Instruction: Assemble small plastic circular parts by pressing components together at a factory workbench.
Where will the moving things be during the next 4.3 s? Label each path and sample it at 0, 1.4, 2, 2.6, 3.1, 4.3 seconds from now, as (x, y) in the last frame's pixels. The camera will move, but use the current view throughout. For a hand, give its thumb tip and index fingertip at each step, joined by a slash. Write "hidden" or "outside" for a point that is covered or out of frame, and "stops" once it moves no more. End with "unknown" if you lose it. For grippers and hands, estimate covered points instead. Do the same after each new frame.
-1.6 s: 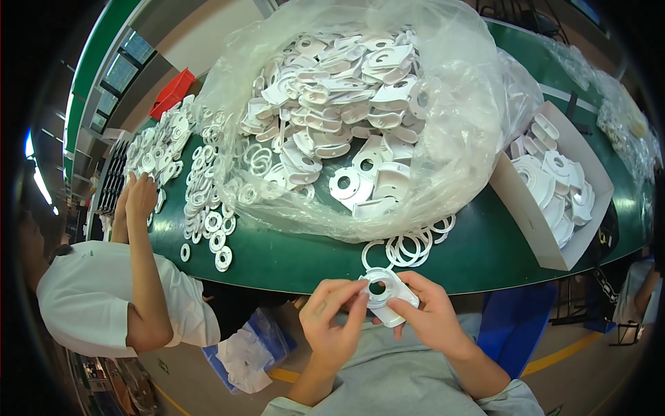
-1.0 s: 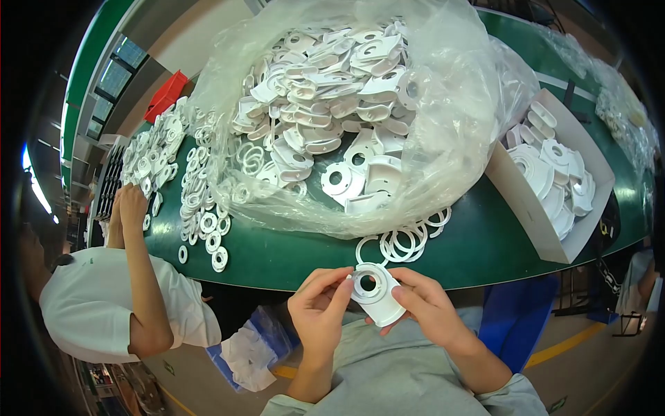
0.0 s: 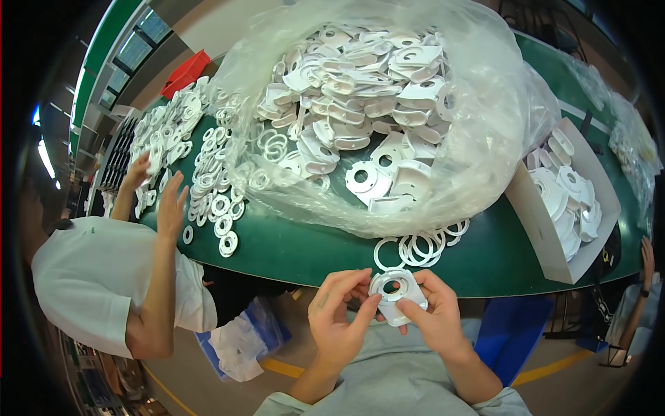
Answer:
white plastic housing plate: (398, 295) (406, 297) (399, 304) (396, 294) (599, 202) (575, 187)
white plastic housing plate: (367, 181) (367, 181) (367, 181) (367, 181) (367, 182) (374, 293)
thin white plastic split ring: (392, 286) (401, 291) (398, 300) (387, 287) (597, 190) hidden
small white plastic disc with hole: (229, 241) (229, 241) (229, 241) (229, 241) (229, 241) (271, 243)
left hand: (378, 295)/(370, 273) (381, 295)/(382, 280) (383, 300)/(385, 289) (383, 303)/(383, 261) (360, 198)/(354, 182) (276, 258)/(269, 246)
right hand: (399, 302)/(396, 285) (400, 301)/(398, 294) (393, 302)/(389, 310) (401, 302)/(388, 284) (595, 214)/(604, 190) (382, 294)/(376, 269)

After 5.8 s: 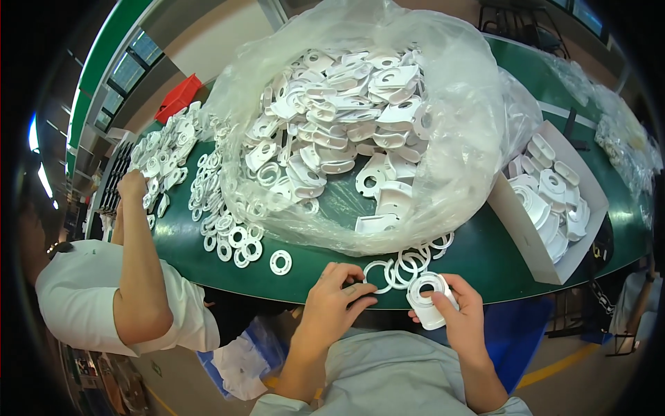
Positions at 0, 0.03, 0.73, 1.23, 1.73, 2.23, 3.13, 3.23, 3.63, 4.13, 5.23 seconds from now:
white plastic housing plate: (432, 300) (433, 298) (402, 289) (393, 282) (383, 281) (381, 292) (378, 300) (384, 297) (380, 298) (389, 297) (393, 300)
thin white plastic split ring: (377, 277) (378, 279) (352, 276) (355, 262) (340, 265) (361, 286) (369, 291) (376, 287) (371, 290) (382, 290) (383, 293)
small white plastic disc with hole: (427, 290) (427, 289) (397, 280) (387, 273) (375, 270) (368, 284) (370, 291) (376, 288) (371, 290) (381, 291) (383, 294)
left hand: (371, 303)/(373, 284) (370, 305)/(372, 287) (341, 268)/(349, 249) (344, 262)/(345, 247) (331, 259)/(337, 250) (365, 280)/(367, 267) (345, 285)/(348, 269) (342, 288)/(346, 272) (350, 293)/(352, 277) (366, 296)/(369, 281) (365, 296)/(368, 284)
right hand: (432, 296)/(425, 283) (433, 294)/(427, 282) (410, 303)/(400, 268) (399, 301)/(388, 261) (390, 299)/(377, 257) (385, 310)/(368, 267) (379, 307)/(372, 276) (382, 305)/(374, 275) (380, 306)/(374, 275) (383, 304)/(386, 280) (386, 305)/(387, 283)

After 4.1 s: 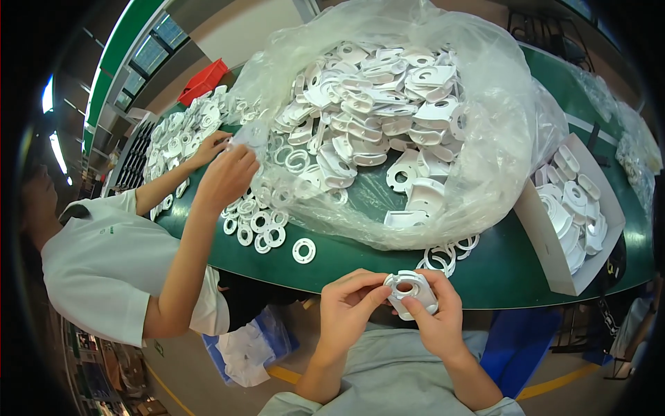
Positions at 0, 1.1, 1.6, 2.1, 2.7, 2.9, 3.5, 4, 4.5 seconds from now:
white plastic housing plate: (412, 293) (415, 296) (416, 299) (415, 307) (418, 329) (418, 334) (422, 325) (411, 338) (413, 309)
thin white plastic split ring: (405, 286) (406, 289) (408, 293) (408, 302) (410, 311) (410, 314) (412, 323) (409, 311) (407, 299)
small white plastic disc with hole: (405, 287) (406, 290) (408, 294) (406, 305) (408, 313) (409, 316) (412, 324) (409, 312) (407, 300)
left hand: (389, 290)/(393, 276) (387, 291)/(391, 279) (391, 295)/(391, 280) (395, 295)/(396, 287) (401, 339)/(402, 331) (402, 350)/(400, 342) (397, 323)/(398, 308) (400, 346)/(402, 337) (394, 300)/(395, 271)
right hand: (403, 300)/(409, 277) (406, 302)/(409, 279) (414, 292)/(410, 284) (407, 296)/(406, 293) (409, 343)/(418, 332) (405, 360)/(415, 341) (419, 318)/(412, 312) (413, 347)/(413, 338) (420, 315)/(412, 288)

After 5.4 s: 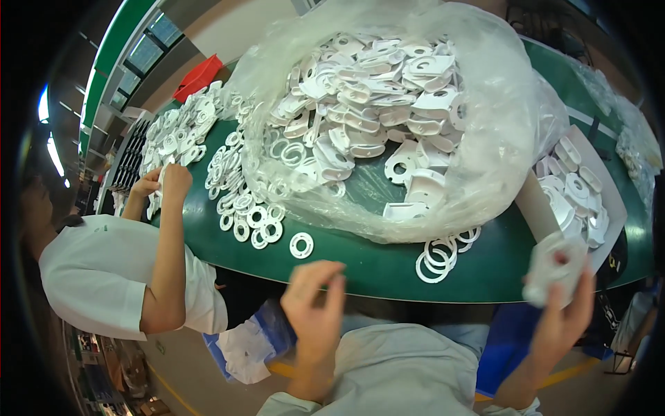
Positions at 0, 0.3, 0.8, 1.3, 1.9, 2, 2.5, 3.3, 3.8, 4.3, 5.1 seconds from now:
white plastic housing plate: (555, 269) (601, 216) hidden hidden hidden hidden hidden hidden hidden hidden hidden
white plastic housing plate: (403, 163) (403, 163) (365, 135) (420, 293) (426, 296) (440, 298) (466, 289) (451, 285) (440, 291) (438, 294) (438, 298)
thin white plastic split ring: (431, 267) (431, 267) (431, 267) hidden hidden hidden (429, 271) (401, 261) (430, 296) (433, 306) (433, 290)
small white plastic disc with hole: (301, 245) (301, 245) (301, 245) (304, 245) (420, 282) (437, 283) (468, 277) (450, 272) (437, 281) (437, 286) (437, 290)
left hand: (344, 283)/(345, 268) (374, 204)/(376, 188) (342, 162)/(348, 138) (306, 259)/(302, 246) (394, 307)/(417, 292) (398, 304)/(420, 291) (411, 286)/(418, 273) (385, 273)/(391, 263) (406, 300)/(406, 288) (414, 311)/(411, 301) (412, 302)/(406, 278)
right hand: (554, 281)/(574, 248) (605, 228)/(617, 199) (534, 272)/(543, 242) (427, 298)/(423, 264) (425, 303)/(430, 266) (440, 298)/(443, 268) (471, 288)/(468, 263) (451, 300)/(455, 259) (427, 313)/(445, 264) (427, 314)/(449, 269) (433, 310)/(444, 274)

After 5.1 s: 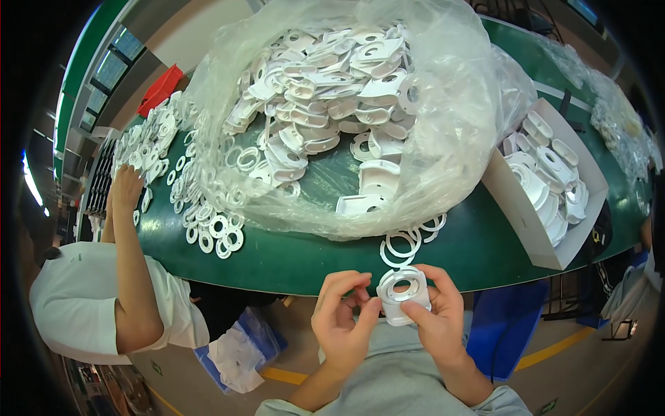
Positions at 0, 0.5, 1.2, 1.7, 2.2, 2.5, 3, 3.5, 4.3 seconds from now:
white plastic housing plate: (403, 294) (405, 297) (407, 297) (393, 303) (406, 293) (565, 219) (556, 164) stops
white plastic housing plate: (359, 205) (359, 205) (359, 205) (359, 205) (359, 205) (359, 205) (328, 178) (378, 271) (375, 288)
thin white plastic split ring: (400, 285) (401, 288) (404, 294) (386, 292) (398, 286) (564, 204) hidden hidden hidden
small white plastic disc with hole: (401, 286) (401, 289) (392, 292) (386, 294) (398, 287) (564, 204) hidden hidden hidden
small white plastic disc with hole: (233, 239) (233, 239) (233, 239) (233, 239) (233, 239) (233, 239) (233, 239) (232, 240) (364, 278)
left hand: (379, 299)/(368, 276) (384, 293)/(384, 276) (388, 299)/(388, 281) (390, 296)/(381, 276) (390, 302)/(390, 266) (349, 221)/(348, 202) (336, 202)/(328, 192) (249, 259)/(238, 249) (349, 280)/(346, 269)
right hand: (403, 305)/(412, 267) (399, 300)/(404, 275) (402, 296)/(400, 289) (405, 290)/(389, 286) (410, 303)/(401, 272) (562, 230)/(578, 188) (523, 239)/(524, 208) (395, 273)/(383, 254) (380, 288)/(377, 276)

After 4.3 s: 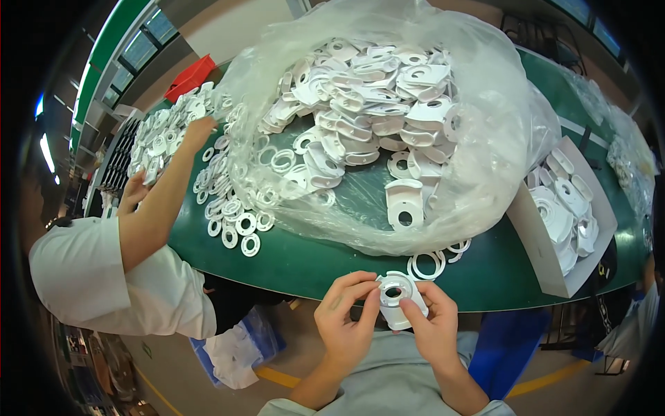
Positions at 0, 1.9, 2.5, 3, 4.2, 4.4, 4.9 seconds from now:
white plastic housing plate: (400, 301) (421, 303) (424, 305) (427, 308) (413, 312) (415, 312) (421, 310)
thin white plastic split ring: (422, 270) (385, 277) (411, 293) (412, 300) (398, 302) (401, 303) (411, 302)
small white plastic disc with hole: (393, 290) (420, 292) (418, 293) (420, 298) (406, 302) (407, 303) (416, 302)
left hand: (375, 291)/(374, 279) (385, 300)/(383, 288) (395, 320)/(415, 310) (394, 318)/(403, 304) (388, 308)/(387, 283) (387, 307)/(388, 283) (395, 310)/(394, 288)
right hand: (403, 301)/(401, 289) (434, 307)/(422, 289) (421, 321)/(414, 289) (420, 314)/(415, 293) (406, 327)/(405, 298) (410, 320)/(406, 298) (416, 319)/(415, 299)

